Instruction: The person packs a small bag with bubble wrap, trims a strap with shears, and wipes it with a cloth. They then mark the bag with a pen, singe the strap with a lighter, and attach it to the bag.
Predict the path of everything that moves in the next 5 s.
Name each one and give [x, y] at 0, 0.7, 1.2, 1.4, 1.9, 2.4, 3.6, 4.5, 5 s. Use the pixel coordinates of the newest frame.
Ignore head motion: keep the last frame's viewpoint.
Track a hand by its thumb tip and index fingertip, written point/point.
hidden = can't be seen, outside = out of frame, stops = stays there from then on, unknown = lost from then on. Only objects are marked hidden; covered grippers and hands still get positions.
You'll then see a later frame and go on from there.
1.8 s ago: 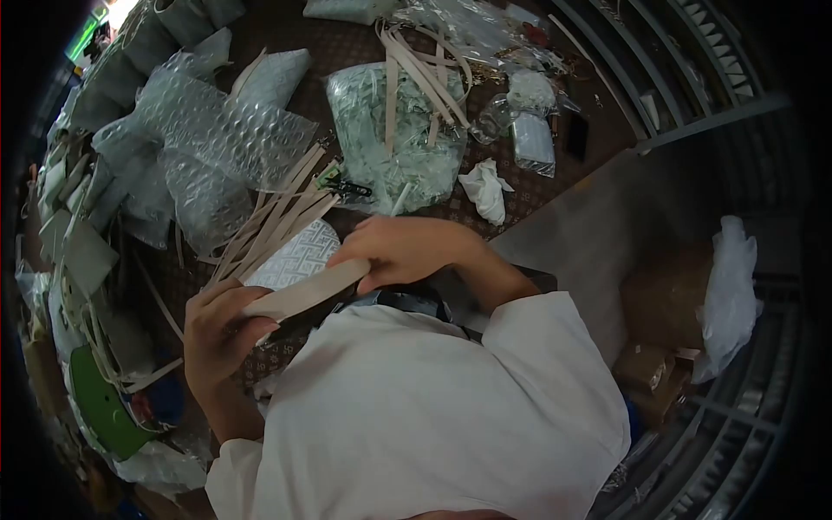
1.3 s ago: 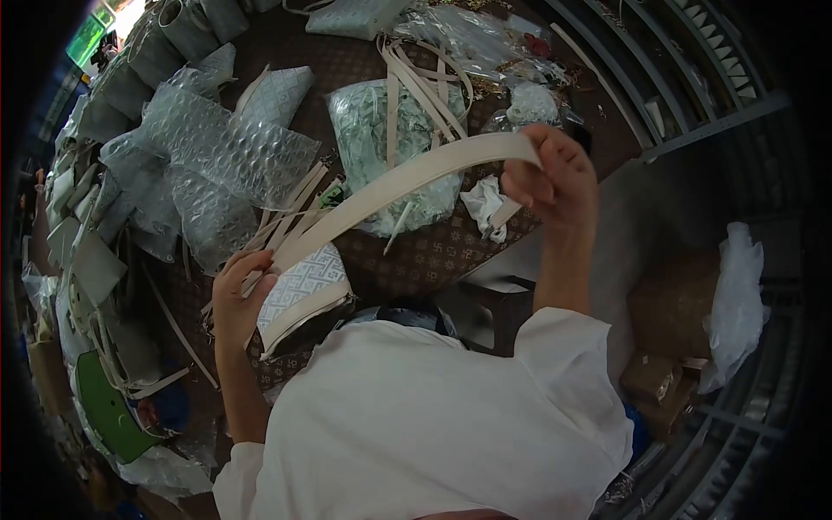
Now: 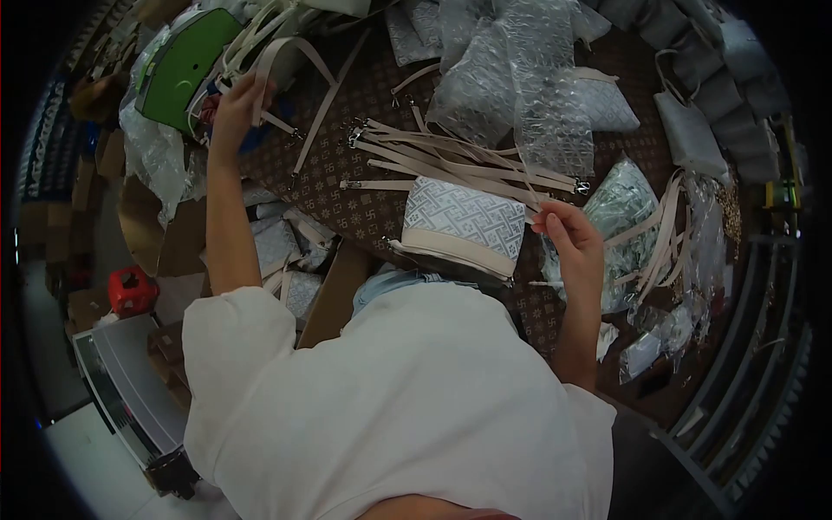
beige strap with metal clasps: [286, 43] [308, 112] stops
beige strap with metal clasps: hidden [473, 151] [475, 144] [506, 119] [514, 197] [520, 228] [510, 214] [522, 145] [520, 152]
small patterned zip bag: [462, 230] [462, 230] [466, 226] [468, 259] [471, 271] stops
black thread shears: [557, 234] [557, 234] [557, 234] [557, 234] [557, 234] [557, 234] [557, 234] [557, 234] [569, 222]
left hand: [263, 82]/[272, 87] [358, 107]/[356, 102] [418, 237]/[446, 218] [418, 238]/[443, 219] [479, 200]/[477, 201] [430, 247]/[437, 261] [421, 232]/[436, 197] [443, 183]/[466, 186] [469, 218]/[490, 212]
right hand: [552, 217]/[542, 205] [493, 174]/[490, 169] [489, 154]/[492, 154] [528, 117]/[526, 119] [533, 179]/[535, 180] [590, 204]/[588, 206] [589, 212]/[588, 198] [597, 202]/[603, 191] [558, 226]/[570, 228]

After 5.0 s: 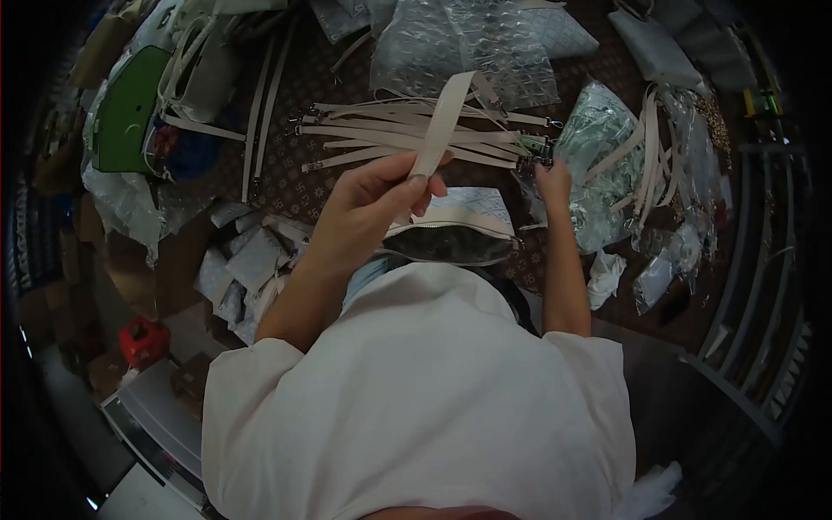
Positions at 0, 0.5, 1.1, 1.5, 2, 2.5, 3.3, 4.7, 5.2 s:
beige strap with metal clasps: [458, 84] [519, 107] [536, 119] [541, 120] [546, 123] [548, 126] [545, 131] [492, 163] [484, 132]
black thread shears: [547, 156] [513, 202] [513, 209] [554, 201] [519, 210] [532, 209] [500, 223] [618, 133] [570, 164]
left hand: [419, 170]/[442, 159] [470, 215]/[494, 193] [483, 224]/[504, 200] [481, 219]/[505, 199] [487, 217]/[515, 204] [486, 217]/[515, 208] [480, 221]/[505, 204] [322, 232]/[327, 247] [330, 201]/[335, 217]
right hand: [536, 163]/[550, 163] [512, 222]/[525, 184] [509, 229]/[524, 202] [533, 220]/[547, 195] [519, 228]/[532, 202] [520, 231]/[537, 204] [505, 242]/[519, 216] [602, 119]/[588, 120] [626, 102]/[600, 93]

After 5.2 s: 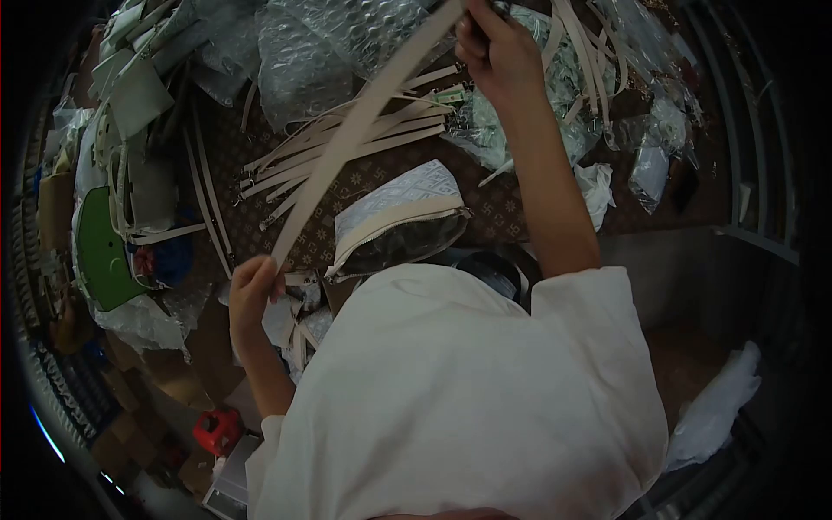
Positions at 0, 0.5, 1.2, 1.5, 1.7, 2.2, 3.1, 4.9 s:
beige strap with metal clasps: [354, 130] [396, 109] [381, 135] [370, 136] [360, 140] [353, 147] stops
black thread shears: [486, 100] [472, 138] [414, 99] hidden hidden hidden hidden hidden
white pen: [497, 173] [497, 173] [440, 130] [314, 154] [340, 164] [354, 167] [357, 167] [364, 189]
left hand: [272, 258]/[286, 268] [353, 164]/[358, 176] [344, 190]/[340, 186] [338, 192]/[333, 190] stops
right hand: [483, 7]/[453, 14] [471, 151]/[476, 142] [445, 137]/[444, 137] [351, 161]/[349, 159] [358, 173]/[354, 165] [359, 180]/[354, 173] [356, 176]/[354, 171] [361, 185]/[354, 182]

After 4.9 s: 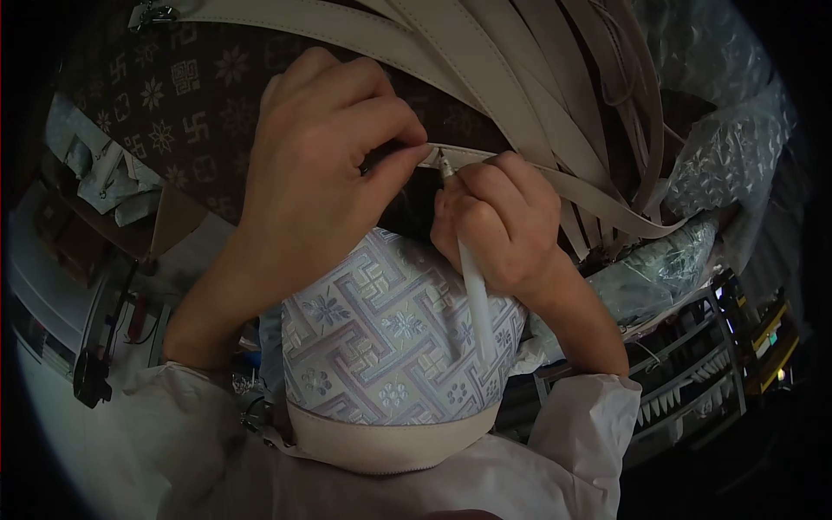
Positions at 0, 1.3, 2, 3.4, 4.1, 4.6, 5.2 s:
beige strap with metal clasps: [563, 185] hidden [587, 190] [592, 192] [593, 186] [598, 191] [596, 183]
white pen: [469, 264] [543, 245] [536, 249] [537, 247] [544, 248] [519, 257] [540, 248]
right hand: [452, 188]/[462, 194] [492, 191]/[507, 191] [489, 197]/[507, 195] [490, 195]/[508, 193] [490, 199]/[509, 193] [483, 199]/[499, 197] [485, 193]/[505, 190]

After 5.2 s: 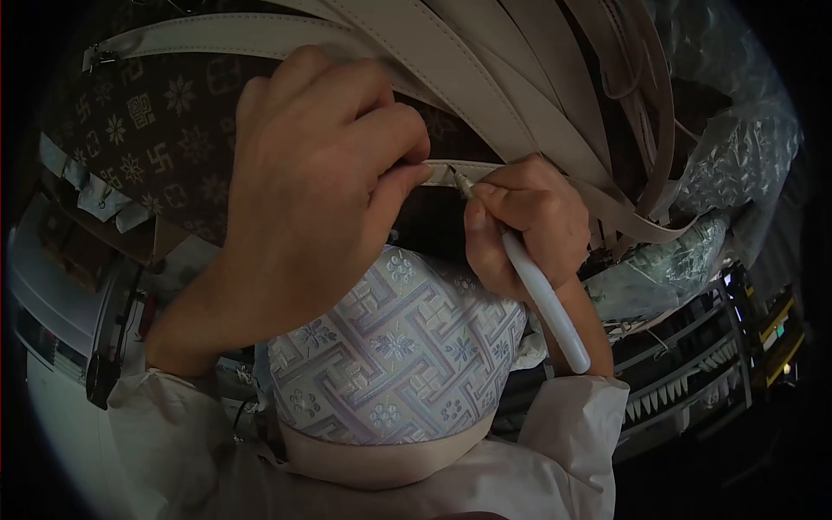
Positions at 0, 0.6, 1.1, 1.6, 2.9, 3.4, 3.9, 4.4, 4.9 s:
white pen: [526, 266] [523, 267] [520, 266] [527, 263] [528, 266] [538, 269] [490, 297] [528, 268] [514, 269]
left hand: [400, 166]/[400, 151] [396, 168]/[396, 153] [397, 167]/[397, 152] [399, 168]/[397, 156] [414, 189]/[414, 165] [413, 195]/[418, 166] [407, 196]/[415, 164] [381, 211]/[416, 166] [376, 209]/[421, 167]

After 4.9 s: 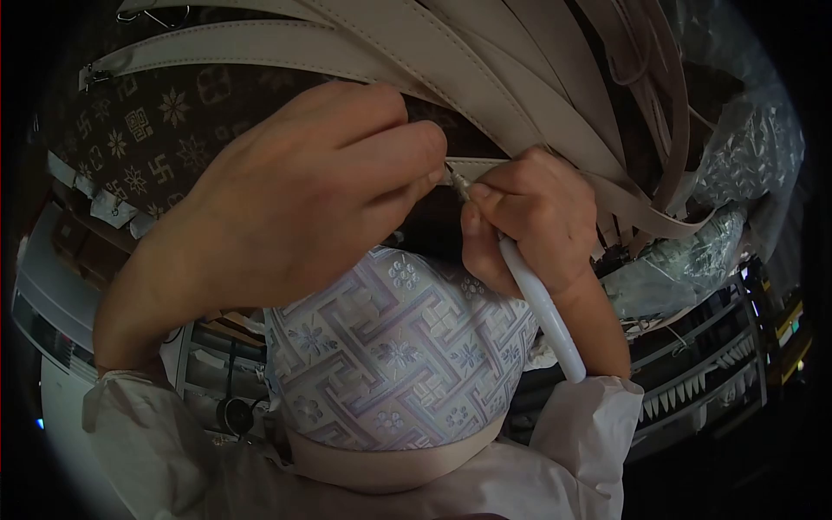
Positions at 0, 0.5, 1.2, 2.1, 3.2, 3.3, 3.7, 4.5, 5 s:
beige strap with metal clasps: [605, 196] [649, 230] outside [694, 413] [671, 372] [671, 372] [669, 394] [669, 458] [649, 480]
white pen: [523, 272] [695, 478] outside hidden hidden hidden hidden hidden hidden
green lighter: hidden [677, 288] [691, 352] [612, 451] [602, 418] [604, 413] [618, 348] [603, 388] [603, 388]
left hand: [376, 212]/[421, 166] [454, 193]/[460, 186] outside [591, 458]/[611, 431] [604, 418]/[616, 391] [605, 419]/[616, 390] [611, 440]/[615, 411] [596, 496]/[594, 481] outside/[565, 503]
right hand: [472, 196]/[487, 200] [624, 304]/[595, 314] [687, 328]/[700, 327] [612, 452]/[602, 443] [626, 413]/[584, 420] [625, 411]/[585, 416] [620, 364]/[607, 341] [632, 480]/[643, 470] [613, 500]/[603, 492]

